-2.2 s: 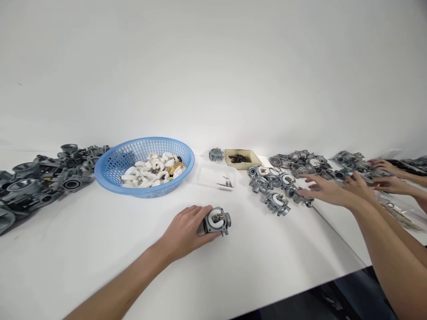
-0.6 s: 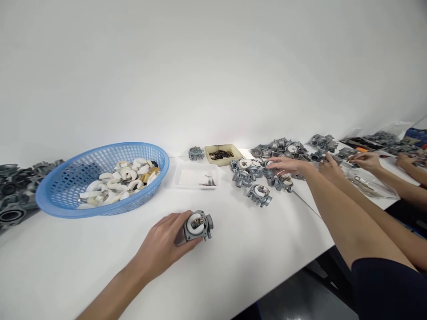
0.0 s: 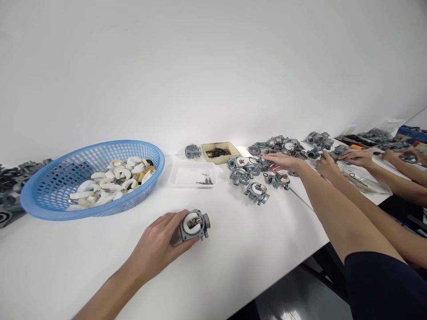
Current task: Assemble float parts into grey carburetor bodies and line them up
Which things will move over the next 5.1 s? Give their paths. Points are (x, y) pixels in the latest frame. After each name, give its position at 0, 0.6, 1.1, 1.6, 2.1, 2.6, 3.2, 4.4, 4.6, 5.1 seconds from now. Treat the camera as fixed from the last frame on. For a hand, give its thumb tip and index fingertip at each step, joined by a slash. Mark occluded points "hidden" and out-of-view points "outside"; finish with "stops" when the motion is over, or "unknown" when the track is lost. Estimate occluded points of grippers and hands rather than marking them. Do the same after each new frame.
grey carburetor body with white float: (278, 180) (278, 180) (281, 183) (284, 190) (284, 190) (279, 190) (280, 185) (288, 189) stops
right hand: (261, 156)/(261, 156) (284, 178)/(276, 170) (283, 188)/(277, 177) (262, 171)/(260, 160) (254, 178)/(254, 171) (265, 181)/(265, 180) (271, 181)/(266, 176) (267, 180)/(263, 172) (268, 176)/(264, 171) (269, 177)/(270, 176)

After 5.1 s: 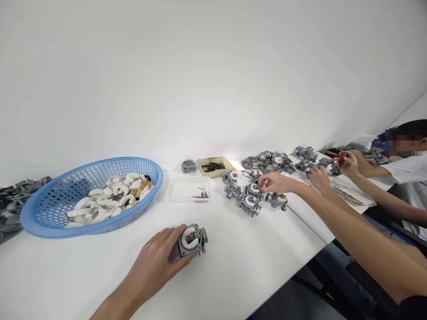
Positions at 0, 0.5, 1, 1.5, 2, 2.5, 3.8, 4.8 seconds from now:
right hand: (261, 190)/(262, 188) (262, 191)/(262, 189) (262, 190)/(262, 187) (256, 198)/(254, 197) (232, 189)/(234, 184) (231, 192)/(228, 187) (240, 176)/(239, 172) (258, 198)/(248, 184)

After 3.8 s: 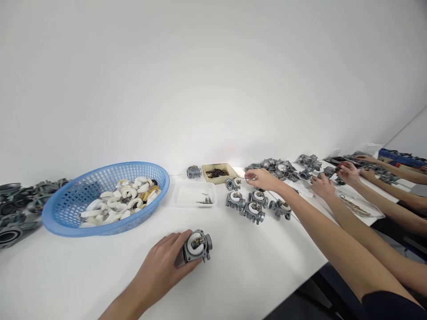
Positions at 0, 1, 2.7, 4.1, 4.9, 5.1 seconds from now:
left hand: (196, 255)/(194, 234) (196, 256)/(195, 235) (200, 262)/(195, 238) (200, 266)/(194, 243) (197, 263)/(194, 242) (197, 263)/(195, 241)
right hand: (244, 183)/(243, 179) (263, 206)/(253, 191) (256, 198)/(256, 193) (203, 253)/(199, 240) (210, 250)/(205, 240) (209, 250)/(203, 239)

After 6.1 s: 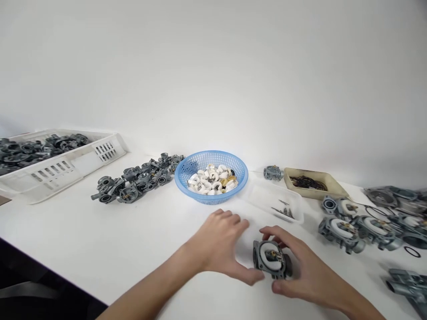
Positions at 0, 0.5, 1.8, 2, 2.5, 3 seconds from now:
grey carburetor body with white float: (271, 258) (272, 260) (274, 253) (275, 252) (274, 256) (278, 270)
grey carburetor body: hidden hidden (107, 188) (111, 186) (108, 174) (225, 223)
left hand: (261, 283)/(245, 238) (129, 169)/(114, 165) (113, 187)/(112, 181) (114, 186)/(114, 179) (110, 181)/(114, 167) (205, 236)/(230, 219)
right hand: (274, 284)/(261, 233) (269, 277)/(259, 248) (268, 258)/(265, 239) (269, 258)/(265, 239) (269, 263)/(263, 243) (285, 286)/(267, 256)

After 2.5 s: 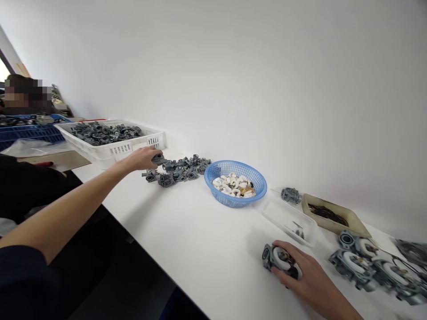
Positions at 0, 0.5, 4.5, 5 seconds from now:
grey carburetor body: (159, 160) (247, 213) (255, 241) (260, 254)
left hand: (159, 165)/(163, 155) (230, 219)/(251, 211) (242, 249)/(254, 237) (247, 256)/(250, 258)
right hand: (275, 263)/(271, 247) (286, 285)/(273, 257) unknown

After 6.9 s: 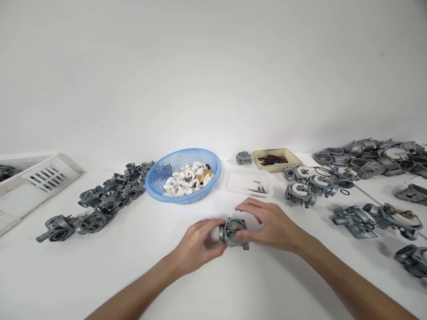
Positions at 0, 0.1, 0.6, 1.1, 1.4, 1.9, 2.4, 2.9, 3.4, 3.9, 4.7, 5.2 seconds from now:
grey carburetor body: (234, 233) (235, 234) (238, 240) (239, 240) (239, 241) (238, 240) (238, 239) (237, 240) (236, 239) (241, 239) stops
white plastic float: hidden hidden hidden hidden (193, 176) (224, 204) (242, 219) (240, 230) (239, 238) (242, 234) (237, 235) (238, 235)
left hand: (221, 242)/(227, 224) (222, 245)/(228, 226) (226, 254)/(229, 232) (230, 261)/(229, 234) (230, 260)/(229, 233) (226, 254)/(228, 234) (223, 248)/(229, 231) (223, 248)/(228, 232) (222, 250)/(229, 230) (222, 250)/(218, 239) (237, 250)/(240, 223) (245, 246)/(242, 229)
right hand: (235, 235)/(235, 212) (241, 213)/(242, 204) (215, 185)/(214, 183) (189, 186)/(189, 179) (192, 184)/(193, 178) (223, 200)/(225, 201) (237, 215)/(241, 216) (242, 231)/(242, 229) (241, 254)/(239, 235) (256, 233)/(245, 216) (252, 246)/(242, 230) (252, 249)/(244, 232)

